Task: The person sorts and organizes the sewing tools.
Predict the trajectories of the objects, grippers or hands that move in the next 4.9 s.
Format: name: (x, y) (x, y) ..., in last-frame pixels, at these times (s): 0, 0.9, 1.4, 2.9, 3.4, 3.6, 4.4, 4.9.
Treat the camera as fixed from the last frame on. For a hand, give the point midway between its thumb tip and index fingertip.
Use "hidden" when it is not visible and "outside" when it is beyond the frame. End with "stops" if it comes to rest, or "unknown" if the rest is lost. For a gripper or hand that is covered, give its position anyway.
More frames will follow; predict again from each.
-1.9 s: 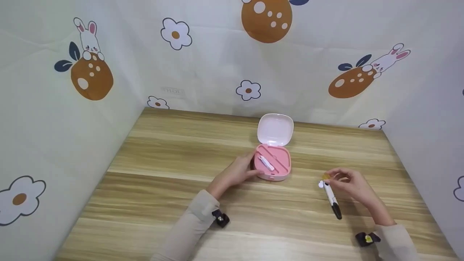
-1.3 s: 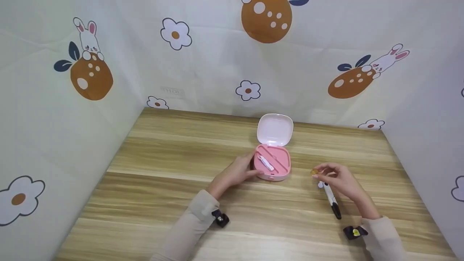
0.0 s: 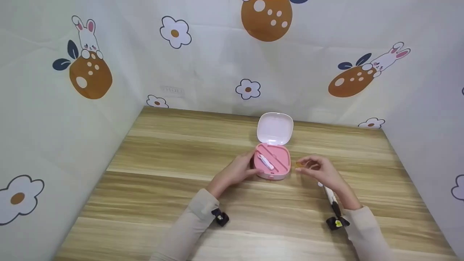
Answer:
gold thimble ring: (298, 165) (287, 162) (280, 161) (265, 162) (263, 163) stops
right hand: (295, 169) (284, 167) (278, 166) (262, 165) (260, 166) (261, 166) (262, 167) (268, 165)

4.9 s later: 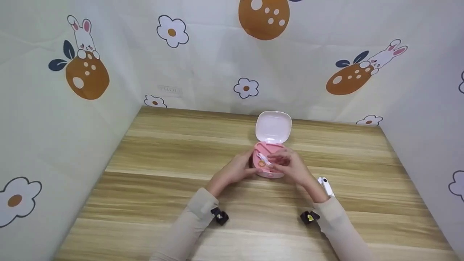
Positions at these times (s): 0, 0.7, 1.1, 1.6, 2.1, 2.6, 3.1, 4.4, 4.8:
right hand: (267, 164) (279, 164) (285, 166) (295, 168) (303, 170) (312, 174) (319, 178) (325, 191) (324, 191)

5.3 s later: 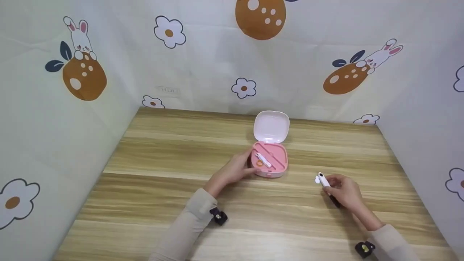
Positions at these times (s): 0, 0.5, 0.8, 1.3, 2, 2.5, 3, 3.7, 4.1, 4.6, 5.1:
white thread snips with black cap: (329, 190) (327, 182) (327, 177) (326, 171) (319, 166) (312, 163) (307, 160) (301, 158) (296, 156) (291, 155) (285, 154)
right hand: (322, 187) (322, 182) (323, 179) (324, 175) (316, 168) (310, 166) (305, 164) (298, 160) (293, 159) (287, 158) (281, 156)

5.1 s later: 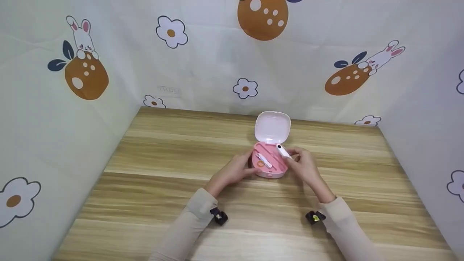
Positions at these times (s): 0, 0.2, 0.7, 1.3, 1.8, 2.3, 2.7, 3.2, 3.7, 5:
white thread snips with black cap: (286, 154) (283, 154) (280, 154) (274, 154) (271, 154) (269, 154) (268, 154) (269, 155) (271, 158) (271, 158)
right hand: (282, 157) (280, 156) (276, 156) (269, 156) (266, 156) (265, 155) (265, 155) (266, 156) (269, 155) (288, 163)

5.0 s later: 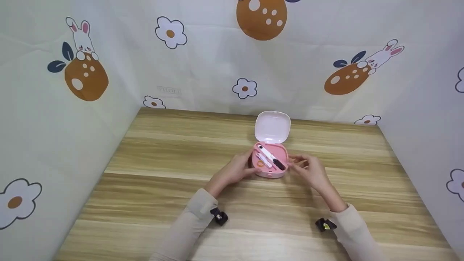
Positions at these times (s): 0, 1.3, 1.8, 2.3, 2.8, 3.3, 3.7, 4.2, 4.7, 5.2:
small white needle threader: (318, 180) (318, 180) (318, 180) (318, 180) (317, 179) (318, 179) (318, 178) (318, 177) (318, 175) (317, 170)
right hand: (288, 163) (307, 170) (312, 174) (314, 180) (313, 178) (313, 178) (315, 179) (315, 177) (316, 174) (313, 170)

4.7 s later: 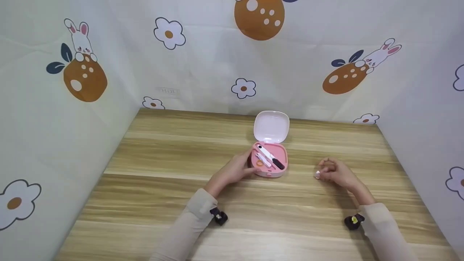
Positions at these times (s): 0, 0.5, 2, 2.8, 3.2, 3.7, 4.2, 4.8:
small white needle threader: (318, 174) (316, 169) (308, 156) (299, 152) (296, 150) (290, 148) (284, 150) (281, 155)
right hand: (315, 173) (312, 169) (304, 159) (296, 156) (293, 154) (288, 153) (283, 155) (281, 158)

